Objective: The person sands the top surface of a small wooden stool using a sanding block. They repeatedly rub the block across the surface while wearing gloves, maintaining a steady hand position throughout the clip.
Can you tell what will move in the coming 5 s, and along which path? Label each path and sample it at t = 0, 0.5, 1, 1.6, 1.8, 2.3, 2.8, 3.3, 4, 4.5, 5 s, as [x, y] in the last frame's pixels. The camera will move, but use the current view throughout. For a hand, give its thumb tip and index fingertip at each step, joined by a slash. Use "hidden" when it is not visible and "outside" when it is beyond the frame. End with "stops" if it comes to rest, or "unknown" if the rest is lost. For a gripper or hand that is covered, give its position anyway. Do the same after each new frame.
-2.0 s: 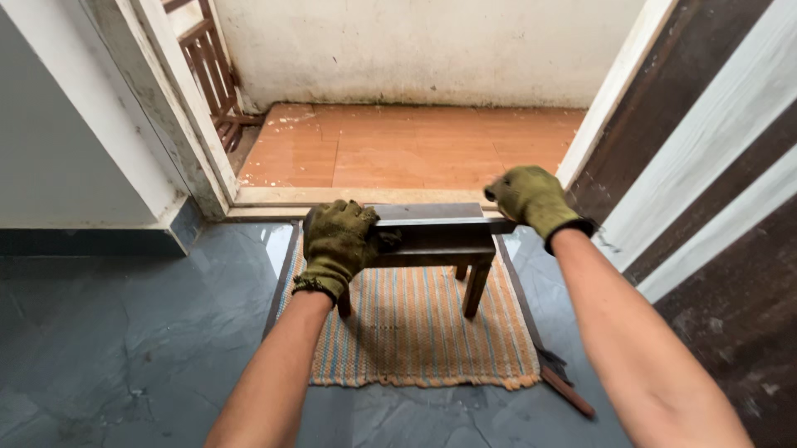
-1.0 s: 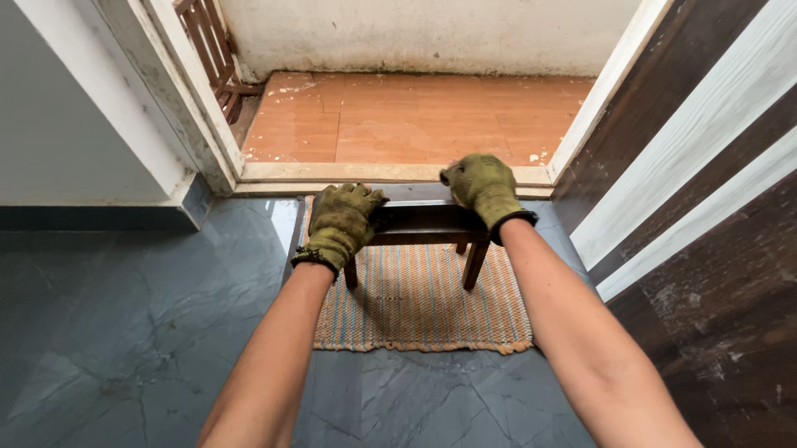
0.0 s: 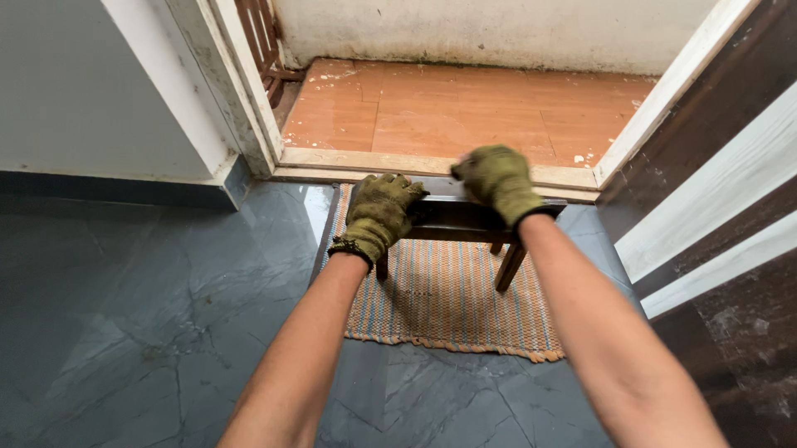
flat metal bar: [458, 203] [459, 203] [453, 203] [452, 207] [454, 204] [454, 206] [457, 212] [460, 224] [459, 223] [453, 232] [451, 220]
round orange sanding disc: hidden hidden [530, 193] [530, 193] [530, 193] [504, 258] [476, 326] [502, 242] [487, 231] [485, 238] [507, 229]
left hand: [415, 210]/[418, 194] [414, 214]/[413, 195] [414, 218]/[414, 197] [411, 219]/[413, 199] [411, 220]/[415, 197] [411, 213]/[411, 197] [409, 220]/[411, 200] [395, 228]/[420, 209] [413, 229]/[414, 206] [414, 221]/[412, 211] [395, 190]/[386, 198]
right hand: [455, 170]/[465, 175] [493, 166]/[500, 173] [518, 169]/[524, 177] [441, 154]/[451, 169] [521, 160]/[528, 173] [466, 167]/[477, 179] [480, 300]/[471, 307] [502, 245]/[534, 225] [486, 226]/[489, 210] [485, 234]/[488, 215] [505, 223]/[510, 212]

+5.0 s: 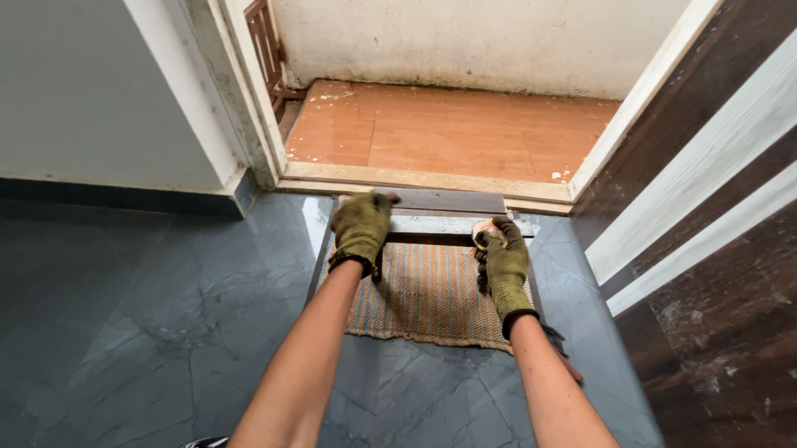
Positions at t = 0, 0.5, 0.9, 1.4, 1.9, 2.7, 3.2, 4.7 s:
round orange sanding disc: [489, 234] [469, 214] [466, 204] [465, 239] [452, 236] [433, 242] [496, 236] [518, 242]
left hand: [395, 199]/[387, 206] [442, 207]/[426, 214] [450, 218]/[440, 218] [419, 230]/[376, 208] [405, 223]/[378, 202] [402, 227]/[384, 213] stops
right hand: [488, 229]/[492, 219] [455, 222]/[453, 213] [454, 218]/[451, 212] [475, 237]/[472, 227] [461, 237]/[462, 226] [439, 242]/[439, 232] [493, 233]/[495, 225] [516, 241]/[511, 234]

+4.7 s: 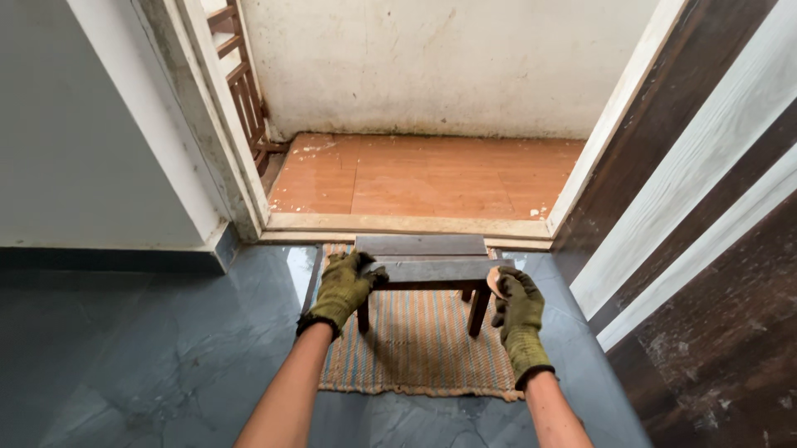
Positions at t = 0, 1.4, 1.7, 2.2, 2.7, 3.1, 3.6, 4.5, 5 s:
flat metal bar: [426, 270] [405, 306] [406, 308] [437, 284] [443, 269] [430, 268] [426, 264] stops
round orange sanding disc: [499, 281] [484, 298] hidden hidden hidden hidden [522, 286] [434, 280] [426, 283]
left hand: [383, 277]/[367, 264] [368, 290]/[368, 281] [381, 292]/[385, 281] [410, 268]/[403, 268] [392, 261]/[394, 252] [364, 278]/[368, 262] [363, 276]/[356, 260] [381, 265]/[343, 253] [370, 262]/[343, 244]
right hand: [498, 280]/[492, 274] [489, 296]/[486, 288] [513, 331]/[509, 330] [523, 295]/[512, 298] [521, 281]/[518, 281] [504, 269]/[502, 272] [534, 270]/[528, 273] [441, 277]/[438, 271] [425, 285]/[428, 277]

